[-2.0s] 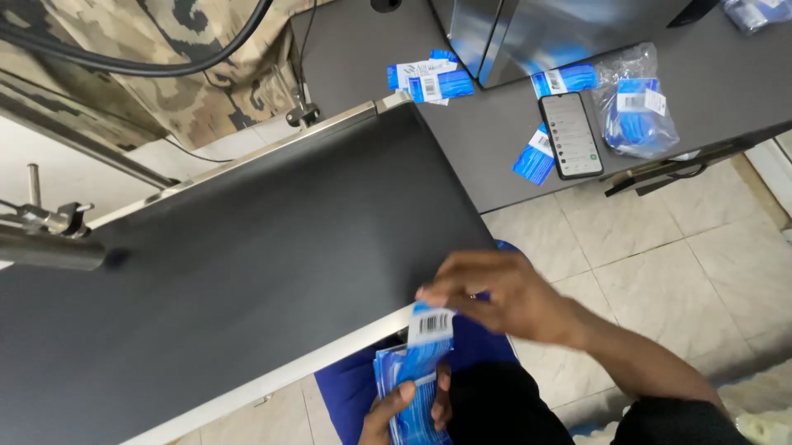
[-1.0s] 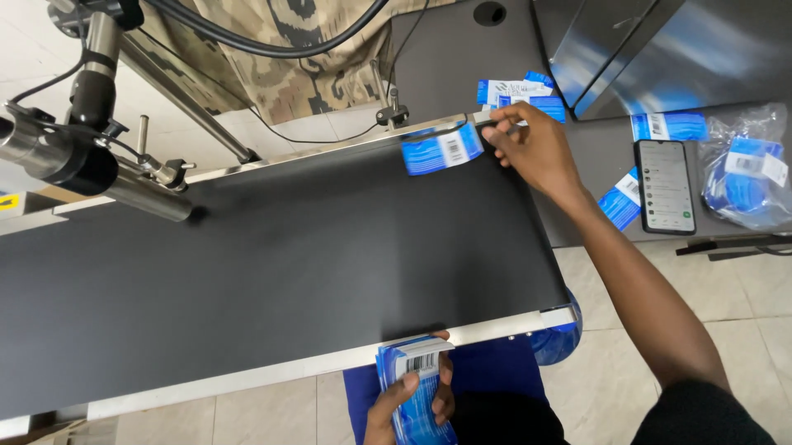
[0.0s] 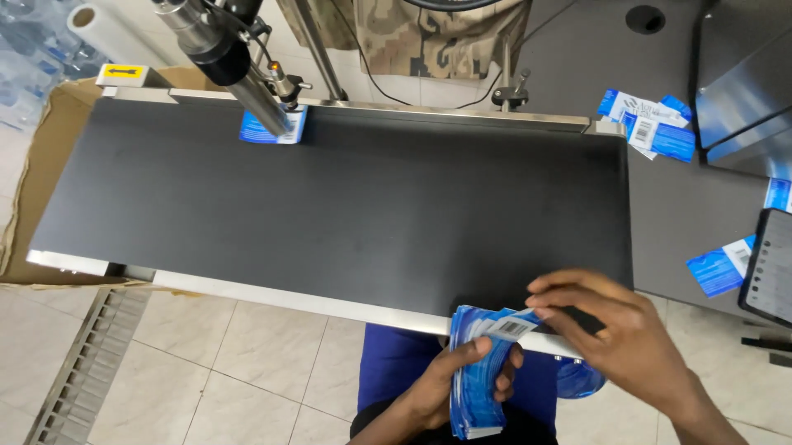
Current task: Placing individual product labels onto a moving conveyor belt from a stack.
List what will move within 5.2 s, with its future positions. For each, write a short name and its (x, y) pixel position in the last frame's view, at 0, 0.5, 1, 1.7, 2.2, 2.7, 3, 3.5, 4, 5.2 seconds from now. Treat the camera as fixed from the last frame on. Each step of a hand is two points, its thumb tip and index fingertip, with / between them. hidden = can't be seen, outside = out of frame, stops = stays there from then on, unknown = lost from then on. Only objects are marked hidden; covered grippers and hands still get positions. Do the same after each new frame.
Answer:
stack of blue labels: (479, 375) (463, 374) (458, 365) (471, 375) (472, 382) (460, 383) (452, 378) (452, 368) (474, 377) (459, 377)
blue barcode label: (500, 336) (595, 181) (599, 145) (120, 140) (120, 140) (120, 140) (120, 140) hidden hidden hidden
blue barcode label: hidden hidden hidden hidden (495, 346) (562, 196) (578, 147) (495, 143) (495, 143) hidden
left hand: (490, 342)/(517, 355) (472, 345)/(505, 324) (465, 337)/(497, 318) (472, 342)/(507, 353) (482, 351)/(510, 362) (470, 352)/(502, 330) (463, 347)/(493, 325) (460, 342)/(490, 320) (480, 346)/(508, 368) (466, 351)/(496, 328)
right hand: (540, 315)/(529, 302) (644, 167)/(649, 157) (629, 137)/(628, 128) (513, 360)/(497, 312) (528, 324)/(523, 319) (605, 186)/(614, 168) (621, 142)/(626, 122) (591, 155)/(591, 147) (525, 334)/(510, 319) (616, 148)/(622, 130)

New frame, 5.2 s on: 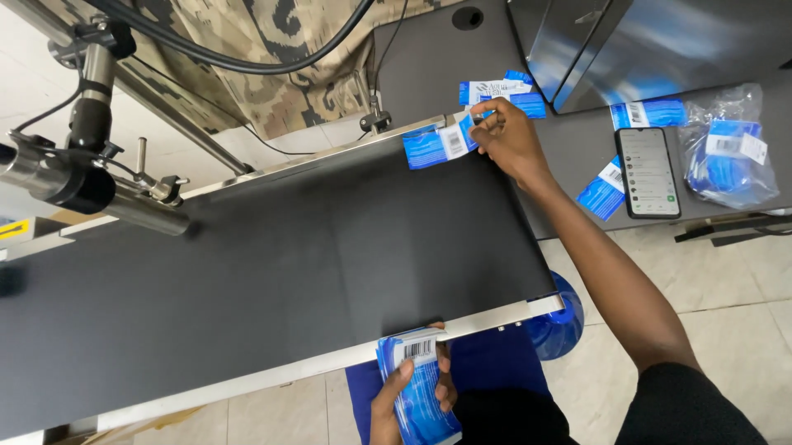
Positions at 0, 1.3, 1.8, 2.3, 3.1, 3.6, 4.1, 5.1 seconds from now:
stack of blue labels: (418, 387) (426, 392) (421, 387) (422, 385) (430, 393) (419, 390) (421, 386) (434, 397)
blue barcode label: (442, 143) (132, 243) (132, 243) hidden hidden hidden hidden hidden
blue barcode label: hidden (444, 211) (441, 144) (344, 174) (344, 174) (344, 174) hidden hidden
blue barcode label: hidden hidden hidden hidden (446, 289) (445, 145) (375, 167) (375, 167)
left hand: (412, 360)/(439, 327) (424, 359)/(449, 332) (417, 358)/(441, 329) (416, 353)/(442, 324) (427, 359)/(455, 361) (411, 354)/(439, 325) (414, 350)/(441, 323) (436, 364)/(463, 372)
right hand: (474, 132)/(472, 116) (473, 190)/(471, 180) (472, 134)/(471, 108) (444, 247)/(436, 227) (457, 245)/(453, 244) (477, 128)/(475, 116) (464, 167)/(463, 164) (467, 233)/(466, 229)

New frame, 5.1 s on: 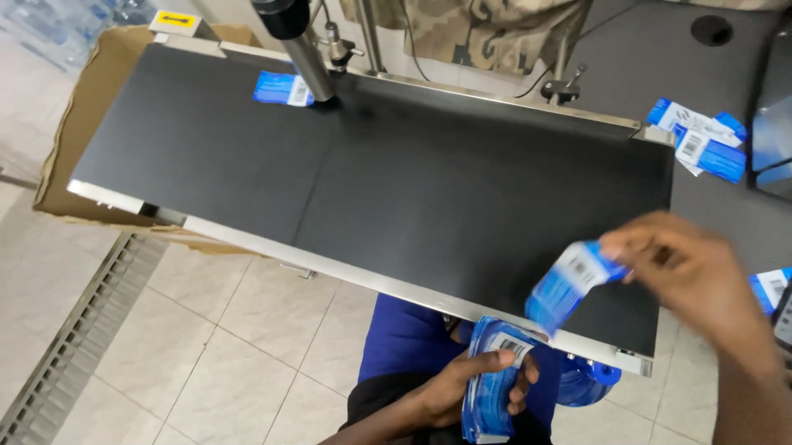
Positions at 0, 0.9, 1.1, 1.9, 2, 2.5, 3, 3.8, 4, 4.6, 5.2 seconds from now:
stack of blue labels: (494, 381) (482, 366) (481, 361) (486, 367) (486, 360) (477, 363) (473, 357) (345, 358) (320, 356) (278, 345) (276, 395)
blue barcode label: (569, 283) (643, 146) (444, 85) (444, 85) (444, 85) (444, 85) hidden hidden hidden hidden hidden
blue barcode label: hidden hidden hidden (523, 344) (538, 342) (622, 163) (572, 139) (572, 139) (572, 139) (196, 69) (430, 273)
left hand: (513, 355)/(533, 376) (500, 340)/(528, 328) (493, 338)/(525, 325) (494, 348)/(522, 358) (493, 351)/(519, 374) (488, 350)/(520, 335) (481, 342)/(516, 323) (341, 347)/(387, 318) (315, 348)/(361, 315) (270, 337)/(308, 301) (255, 392)/(326, 329)
right hand: (610, 254)/(607, 248) (648, 151)/(667, 135) (632, 188)/(638, 176) (560, 344)/(554, 336) (575, 323)/(572, 316) (663, 171)/(675, 149) (627, 154)/(649, 136) (324, 219)/(315, 224) (278, 199)/(266, 199) (185, 56)/(190, 60) (394, 295)/(377, 280)

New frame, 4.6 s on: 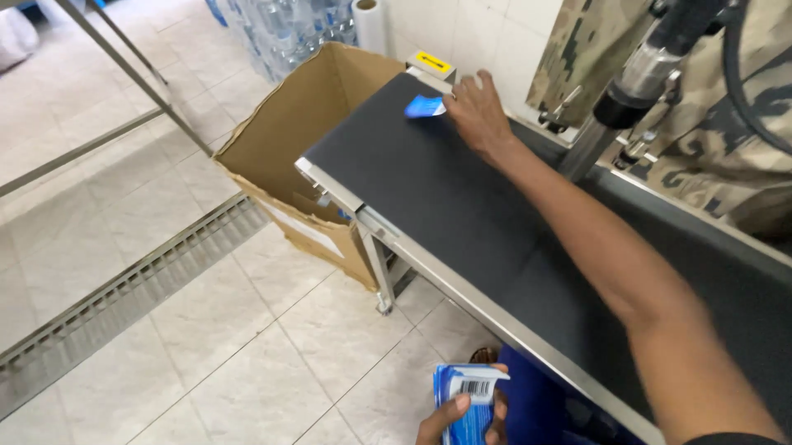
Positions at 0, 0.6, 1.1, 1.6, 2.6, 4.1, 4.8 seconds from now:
stack of blue labels: (467, 404) outside outside outside outside outside outside
blue barcode label: (428, 108) (583, 383) outside outside (608, 359) hidden hidden
left hand: (470, 395)/(502, 369) outside/(601, 431) outside outside (669, 439)/(650, 372) outside outside
right hand: (454, 101)/(453, 105) (701, 431)/(703, 411) outside outside outside/(762, 420) outside outside

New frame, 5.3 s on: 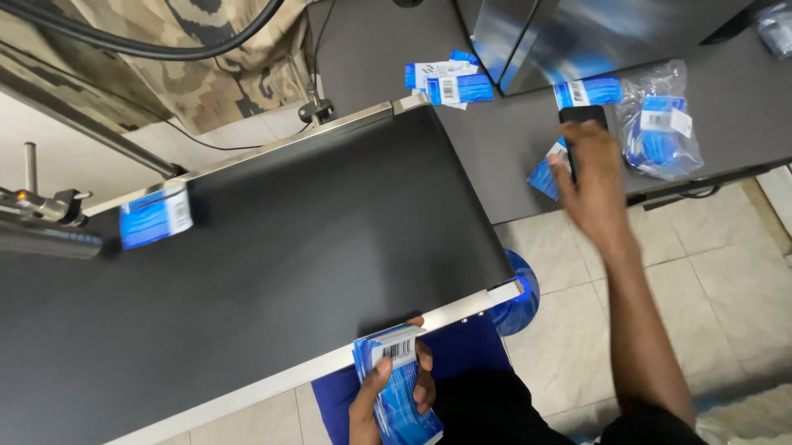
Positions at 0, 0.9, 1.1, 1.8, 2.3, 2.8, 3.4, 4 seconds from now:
stack of blue labels: (397, 386) (408, 395) (399, 398) (382, 405) (378, 405) (398, 398) (395, 406) (389, 410)
blue barcode label: hidden hidden (398, 353) (387, 147) (352, 146) stops
blue barcode label: hidden hidden hidden hidden hidden (391, 365) (391, 138) (255, 191)
left hand: (390, 355)/(420, 321) (401, 357)/(438, 364) (392, 361)/(426, 364) (372, 366)/(398, 327) (366, 367)/(394, 328) (390, 359)/(426, 364) (388, 370)/(413, 332) (380, 372)/(406, 332)
right hand: (553, 157)/(560, 129) (420, 337)/(413, 329) (415, 331)/(406, 320) (418, 129)/(418, 122) (408, 138)/(411, 115) (403, 339)/(403, 331) (415, 119)/(418, 107) (358, 206)/(351, 202)

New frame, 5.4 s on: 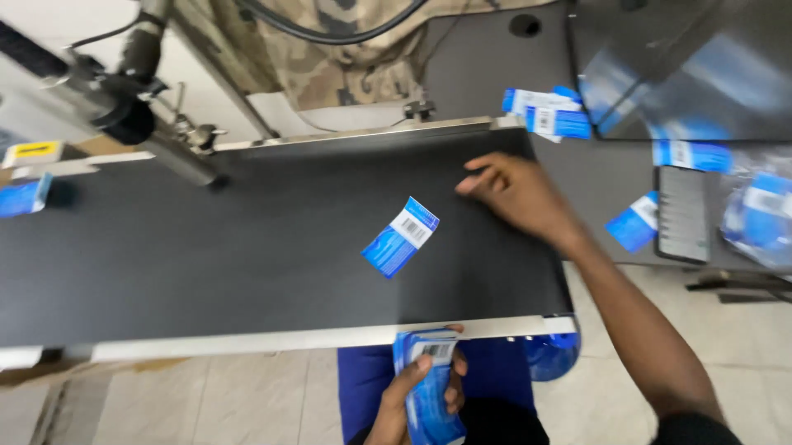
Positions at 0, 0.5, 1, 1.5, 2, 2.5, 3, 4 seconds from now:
stack of blue labels: (429, 386) (388, 395) (411, 375) (433, 374) (459, 383) (462, 374) (462, 366) (472, 408)
blue barcode label: (401, 236) (394, 205) (499, 141) (412, 153) (412, 153) (412, 153) hidden hidden
blue barcode label: hidden hidden hidden hidden (472, 347) (514, 187) (489, 140) (218, 179)
left hand: (430, 358)/(456, 331) (385, 367)/(415, 335) (413, 360)/(443, 335) (435, 348)/(465, 321) (469, 351)/(495, 364) (468, 361)/(498, 338) (470, 353)/(502, 332) (484, 397)/(515, 365)
right hand: (463, 188)/(467, 170) (414, 182)/(403, 169) (528, 128)/(526, 119) (514, 180)/(520, 191) (495, 330)/(493, 325) (536, 181)/(541, 165) (521, 128)/(531, 113) (524, 361)/(523, 361)

